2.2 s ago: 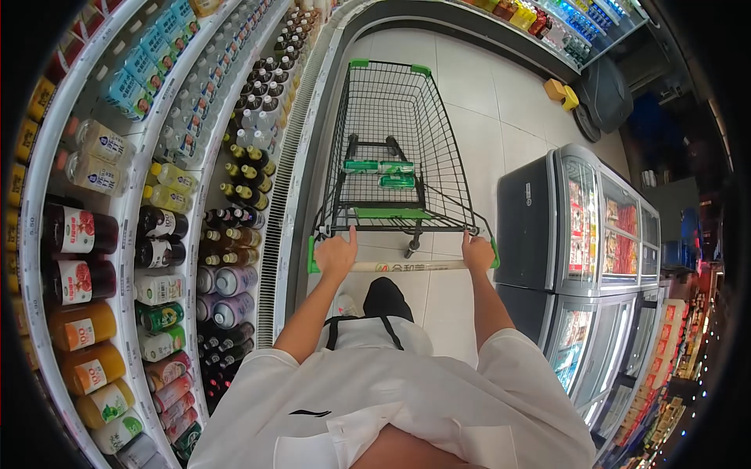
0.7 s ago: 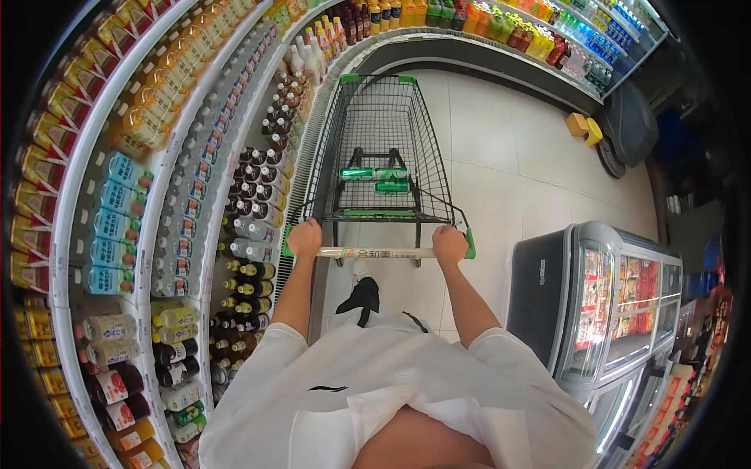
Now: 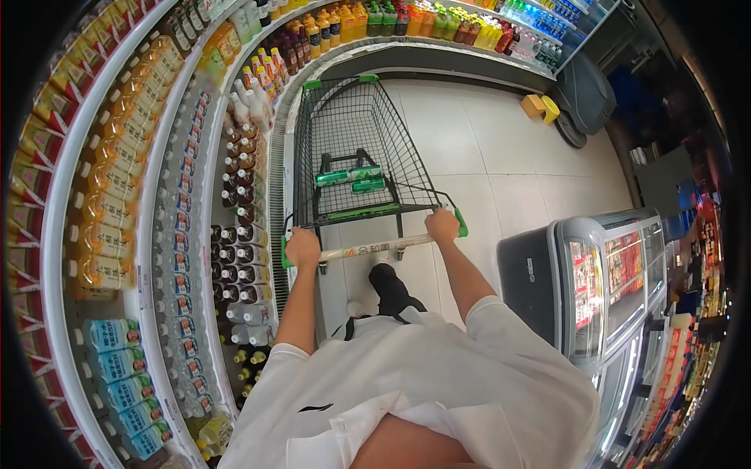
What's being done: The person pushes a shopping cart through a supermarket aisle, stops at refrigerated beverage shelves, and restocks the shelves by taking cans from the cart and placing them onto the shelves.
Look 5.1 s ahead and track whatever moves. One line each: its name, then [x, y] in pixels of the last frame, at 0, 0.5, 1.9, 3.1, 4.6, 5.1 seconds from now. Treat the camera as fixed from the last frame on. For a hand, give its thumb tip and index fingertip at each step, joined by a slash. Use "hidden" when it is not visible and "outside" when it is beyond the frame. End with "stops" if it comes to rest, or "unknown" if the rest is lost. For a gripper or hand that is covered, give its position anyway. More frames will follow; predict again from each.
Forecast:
wire shopping cart with green trim: [358, 168] [364, 125] [372, 54] [438, 32] [518, 42] [534, 50]
left hand: [305, 230]/[299, 235] [324, 191]/[318, 200] [324, 80]/[318, 85] [400, 37]/[394, 39] [490, 28]/[485, 26] [512, 39]/[509, 37]
right hand: [433, 215]/[437, 219] [437, 171]/[440, 175] [405, 97]/[415, 105] [457, 68]/[461, 75] [510, 62]/[510, 66] [520, 63]/[517, 69]

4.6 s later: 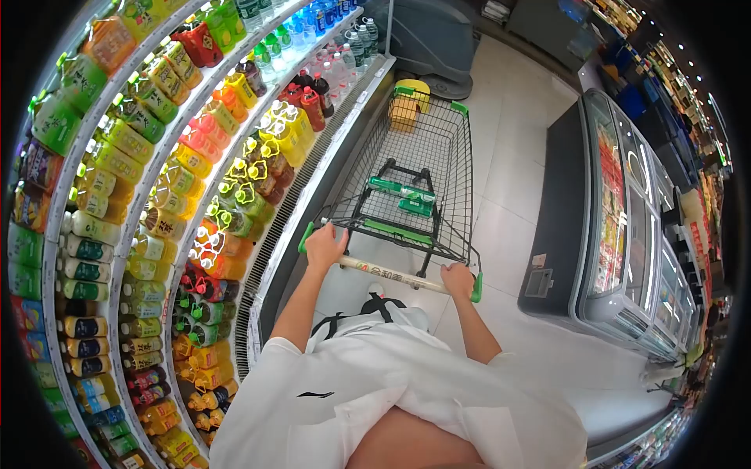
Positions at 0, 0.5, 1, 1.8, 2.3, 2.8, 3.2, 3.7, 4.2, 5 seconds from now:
wire shopping cart with green trim: [407, 185] [432, 147] [453, 128] [460, 161] [458, 228] [424, 304] [400, 362] [404, 414] [432, 442] [446, 468]
left hand: [345, 233]/[333, 239] [394, 196]/[378, 186] [385, 159]/[382, 141] [373, 156]/[374, 150] [359, 196]/[356, 187] [365, 242]/[363, 232] [361, 282]/[361, 272] [390, 336]/[390, 325] [456, 371]/[455, 361] [468, 408]/[469, 400]
right hand: [445, 268]/[450, 274] [448, 229]/[451, 244] [412, 197]/[426, 217] [372, 234]/[380, 233] [332, 267]/[341, 272] [301, 298]/[308, 310] [310, 342]/[301, 348] [325, 395]/[315, 390] [370, 414]/[358, 406] [394, 452]/[381, 445]

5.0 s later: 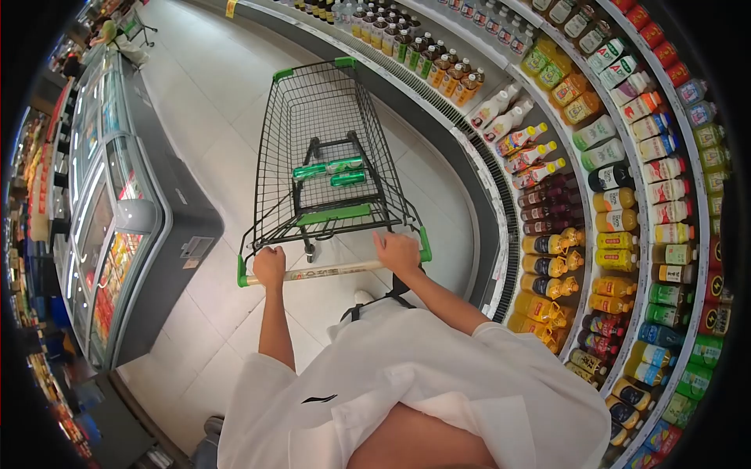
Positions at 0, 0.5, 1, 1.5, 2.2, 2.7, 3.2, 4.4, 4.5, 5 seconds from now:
wire shopping cart with green trim: [326, 164] [329, 106] [306, 35] [262, 3] [238, 43] [218, 33] [204, 25] [200, 3] [198, 2] outside
left hand: [276, 248]/[274, 255] [302, 193]/[299, 203] outside/[265, 10] unknown
right hand: [376, 235]/[389, 245] [393, 138]/[403, 147] [359, 92]/[380, 96] [323, 71]/[343, 74] [289, 40]/[299, 43] [261, 30]/[271, 31] [240, 23]/[250, 24] outside outside outside

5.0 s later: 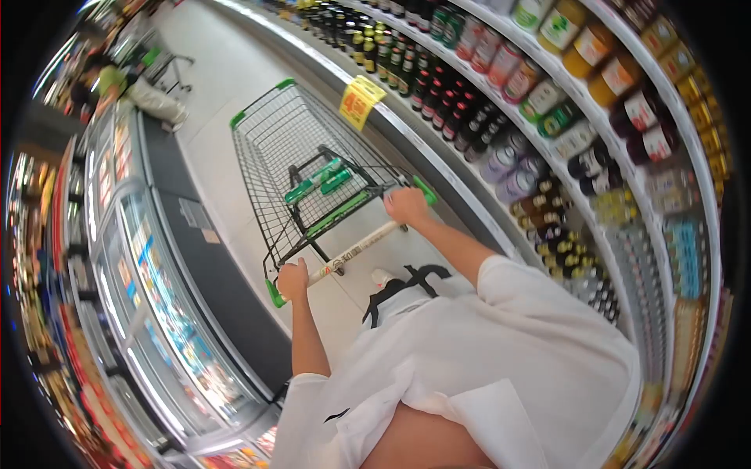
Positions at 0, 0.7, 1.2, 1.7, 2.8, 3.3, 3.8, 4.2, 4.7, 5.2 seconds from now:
wire shopping cart with green trim: [311, 176] [288, 133] [288, 117] [295, 113] stops
left hand: [300, 260]/[296, 270] [266, 206]/[259, 218] [270, 199]/[263, 209] [276, 196]/[270, 205] [275, 191]/[268, 200] stops
right hand: [386, 198]/[397, 204] [343, 154]/[348, 155] [340, 128]/[344, 132] [350, 121]/[351, 124] [348, 116]/[349, 119] stops

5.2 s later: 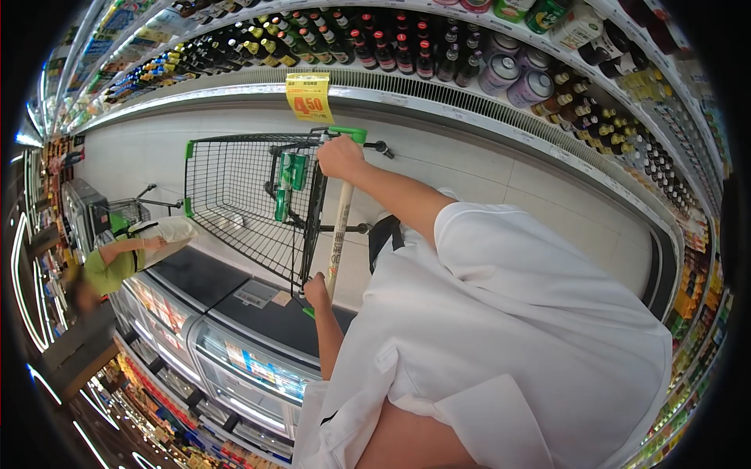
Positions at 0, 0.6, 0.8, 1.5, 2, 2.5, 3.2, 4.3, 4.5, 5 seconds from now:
wire shopping cart with green trim: [268, 197] [268, 197] [268, 196] [240, 194] [202, 180] [162, 169] [130, 161] [104, 167] [102, 164] [95, 159]
left hand: [320, 274]/[320, 282] [321, 275]/[321, 282] [319, 274]/[319, 282] [295, 272]/[299, 278] [243, 255]/[247, 261] [195, 230]/[199, 238] [157, 198]/[160, 204] [119, 193]/[121, 197] [114, 190]/[116, 194] [104, 181]/[106, 184]
right hand: [328, 164]/[333, 164] [328, 164]/[333, 164] [328, 164]/[334, 165] [303, 156]/[315, 154] [246, 151]/[258, 148] [195, 138]/[203, 135] [151, 123]/[157, 119] [113, 139]/[117, 137] [110, 139]/[114, 137] [104, 137]/[107, 134]

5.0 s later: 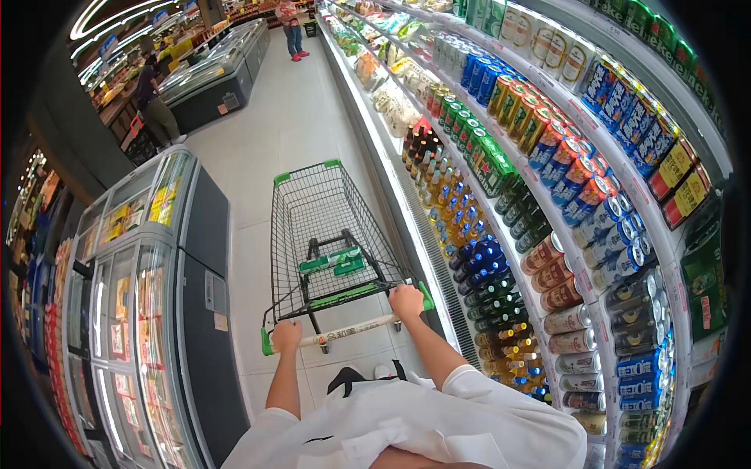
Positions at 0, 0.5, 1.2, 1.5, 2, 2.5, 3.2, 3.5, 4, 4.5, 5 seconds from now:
wire shopping cart with green trim: [329, 249] [310, 182] [310, 143] [313, 132] [316, 142] stops
green beer can: [347, 266] [347, 266] [347, 266] [347, 266] [347, 266] [329, 164] [331, 86] [373, 54] [434, 11] outside outside
left hand: [297, 322]/[292, 329] [295, 238]/[288, 247] [287, 191]/[281, 199] [293, 172]/[289, 176] [315, 171]/[314, 177] [322, 174]/[319, 180] [331, 85]/[329, 93] [377, 47]/[379, 51] [436, 17]/[437, 3] outside outside
right hand: [395, 289]/[400, 295] [364, 208]/[373, 215] [350, 165]/[357, 169] [346, 152]/[354, 157] [341, 170]/[343, 174] [338, 172]/[343, 166] [340, 103]/[345, 96] [382, 74]/[377, 79] [433, 32]/[442, 20] [445, 4]/outside [452, 6]/outside

